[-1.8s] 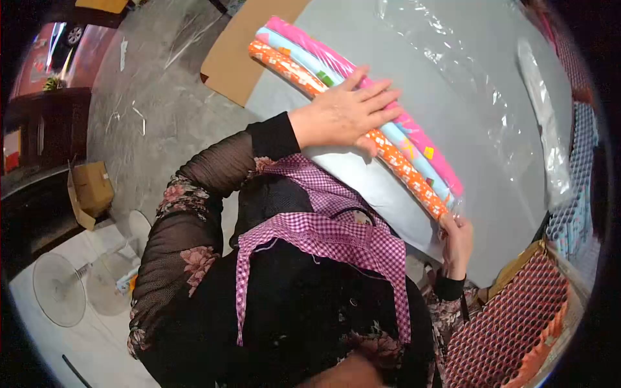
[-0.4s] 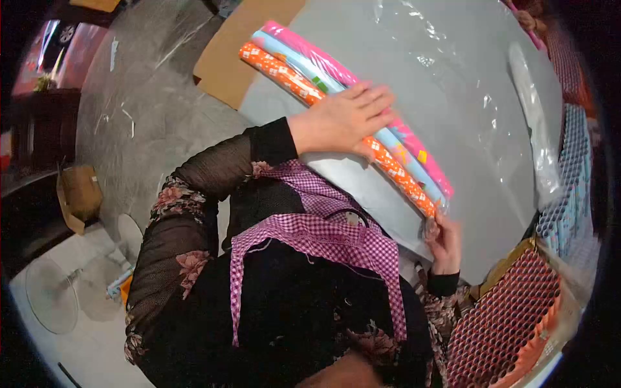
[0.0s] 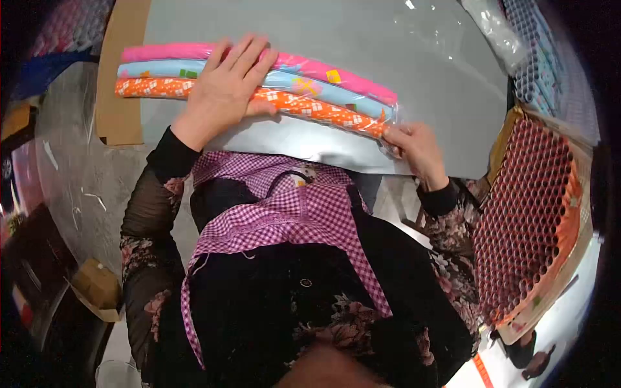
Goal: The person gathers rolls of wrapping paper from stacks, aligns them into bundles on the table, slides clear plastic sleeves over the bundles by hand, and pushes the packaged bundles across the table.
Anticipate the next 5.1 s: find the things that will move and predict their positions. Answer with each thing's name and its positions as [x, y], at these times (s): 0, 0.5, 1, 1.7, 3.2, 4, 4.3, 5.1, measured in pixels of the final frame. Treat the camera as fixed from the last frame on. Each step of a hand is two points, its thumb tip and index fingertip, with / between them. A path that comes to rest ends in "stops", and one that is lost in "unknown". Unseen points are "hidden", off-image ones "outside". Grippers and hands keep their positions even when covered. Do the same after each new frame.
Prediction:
sleeved bundle of three wrapping paper rolls: [260, 82] [270, 79] [259, 79] [239, 66] [257, 72] [249, 67] [259, 67] [272, 72]
left hand: [274, 110]/[274, 51] [274, 107]/[272, 47] [270, 105]/[263, 44] [266, 102]/[257, 40] [175, 69]/[162, 36] [181, 68]/[167, 36] [178, 67]/[172, 36] [182, 66]/[178, 35]
right hand: [386, 131]/[387, 140] [392, 123]/[389, 133] [417, 121]/[412, 133] [306, 120]/[307, 58] [393, 98]/[395, 114] [392, 93]/[398, 110] [405, 99]/[402, 98] [396, 124]/[411, 97]

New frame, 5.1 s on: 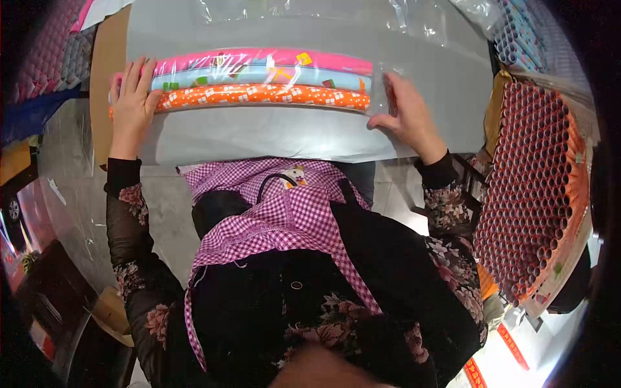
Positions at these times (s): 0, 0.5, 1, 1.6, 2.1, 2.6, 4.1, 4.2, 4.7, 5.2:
sleeved bundle of three wrapping paper rolls: [243, 78] [243, 77] [240, 77] [227, 82] [237, 74] [233, 76] [254, 64] [256, 63] [257, 54] [253, 54]
left hand: [161, 88]/[153, 60] [158, 90]/[149, 62] [157, 91]/[149, 62] [136, 90]/[117, 71] [129, 86]/[121, 73] [149, 94]/[152, 83] [239, 57]/[230, 44] [240, 55]/[232, 44] [244, 49]/[234, 37] [237, 51]/[227, 39]
right hand: [375, 106]/[385, 76] [391, 105]/[394, 103] [377, 110]/[374, 62] [380, 110]/[377, 109] [357, 166]/[363, 168] [353, 174]/[359, 177] [332, 180]/[328, 181] [331, 182]/[315, 178] [317, 184]/[318, 187] [315, 182]/[315, 185]

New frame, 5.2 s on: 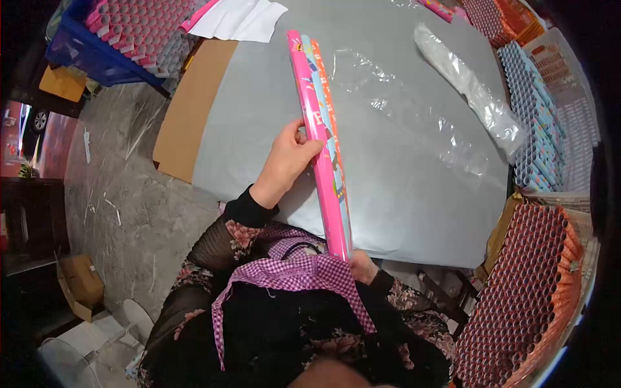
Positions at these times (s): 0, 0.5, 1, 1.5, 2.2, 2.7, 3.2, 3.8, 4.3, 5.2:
sleeved bundle of three wrapping paper rolls: [323, 144] [322, 141] [309, 149] [315, 157] [311, 153] [296, 165] [295, 163] [285, 157] [293, 155] [318, 169]
left hand: [318, 140]/[311, 124] [290, 140]/[284, 132] [292, 132]/[273, 100] [329, 176]/[341, 140] [319, 180]/[329, 135] [250, 152]/[256, 130] [249, 151]/[260, 137] [245, 153]/[255, 144] [254, 144]/[261, 134] [294, 157]/[307, 127]
right hand: [331, 263]/[330, 265] [353, 245]/[348, 239] [386, 217]/[390, 209] [385, 224]/[392, 206] [385, 227]/[388, 225] [388, 234]/[385, 229] [385, 232]/[383, 226] [386, 231]/[383, 224] [387, 226]/[384, 216] [384, 217]/[388, 219]

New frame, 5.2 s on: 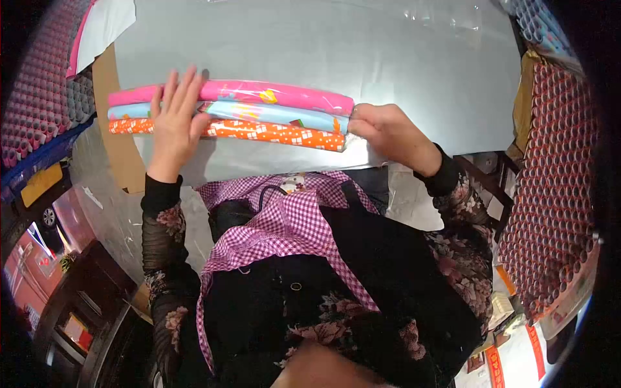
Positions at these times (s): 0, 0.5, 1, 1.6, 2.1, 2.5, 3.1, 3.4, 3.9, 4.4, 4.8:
sleeved bundle of three wrapping paper rolls: [231, 112] [233, 111] [208, 113] [208, 110] [233, 108] [233, 109] [235, 111] [226, 111] [225, 111] [229, 119] [227, 116]
left hand: [209, 111]/[199, 73] [222, 116]/[207, 75] [222, 119]/[206, 80] [225, 119]/[206, 78] [229, 115]/[213, 75] [229, 118]/[213, 76] [226, 114]/[219, 78] [223, 114]/[217, 78] [221, 115]/[207, 79] [261, 143]/[246, 101] [262, 143]/[244, 101]
right hand: [349, 126]/[358, 125] [385, 105]/[385, 103] [347, 107]/[351, 118] [355, 108]/[358, 109] [376, 85]/[375, 92] [353, 98]/[359, 110] [365, 99]/[368, 93] [359, 152]/[364, 85] [362, 124]/[361, 116] [364, 135]/[361, 126] [356, 156]/[359, 87]

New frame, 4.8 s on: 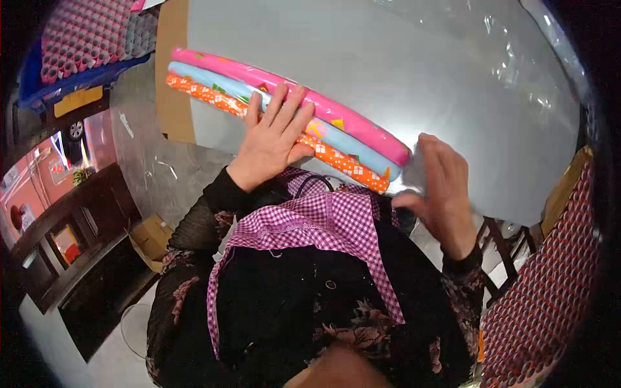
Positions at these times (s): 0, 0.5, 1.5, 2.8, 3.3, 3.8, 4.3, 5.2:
sleeved bundle of three wrapping paper rolls: [287, 113] [276, 109] [276, 100] [293, 76] [272, 84] [277, 93] [280, 91] [272, 84]
left hand: [314, 150]/[309, 103] [310, 152]/[303, 104] [199, 83]/[178, 59] unknown
right hand: [396, 202]/[425, 139] [410, 182]/[414, 157] [424, 158]/[431, 144] [426, 144]/[430, 156] [427, 139]/[434, 154] [427, 134]/[430, 152] [416, 158]/[415, 166] [422, 127]/[423, 122]

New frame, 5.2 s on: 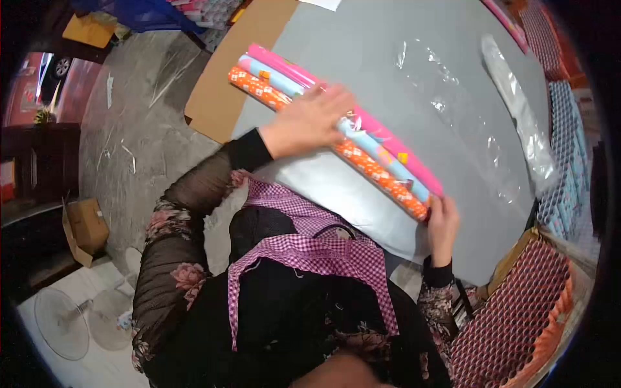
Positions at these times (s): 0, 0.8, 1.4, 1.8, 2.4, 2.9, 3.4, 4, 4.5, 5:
sleeved bundle of three wrapping paper rolls: [344, 128] [351, 131] [353, 133] [353, 132] [338, 130] [294, 110] [330, 33] outside outside outside
empty clear plastic sleeve: [466, 116] [466, 116] [466, 116] [466, 116] [466, 116] [481, 128] [487, 143] [490, 144] [487, 140] hidden
left hand: [337, 129]/[346, 93] [349, 141]/[365, 106] [352, 158]/[363, 101] [352, 156]/[364, 103] [311, 147]/[323, 95] [273, 142]/[259, 97] [335, 51]/[298, 26] [368, 4]/outside outside outside
right hand: [435, 197]/[432, 195] [461, 188]/[472, 179] [452, 191]/[453, 196] [454, 199]/[452, 201] [461, 179]/[464, 178] [474, 144]/[478, 128] [481, 158]/[489, 145] stops

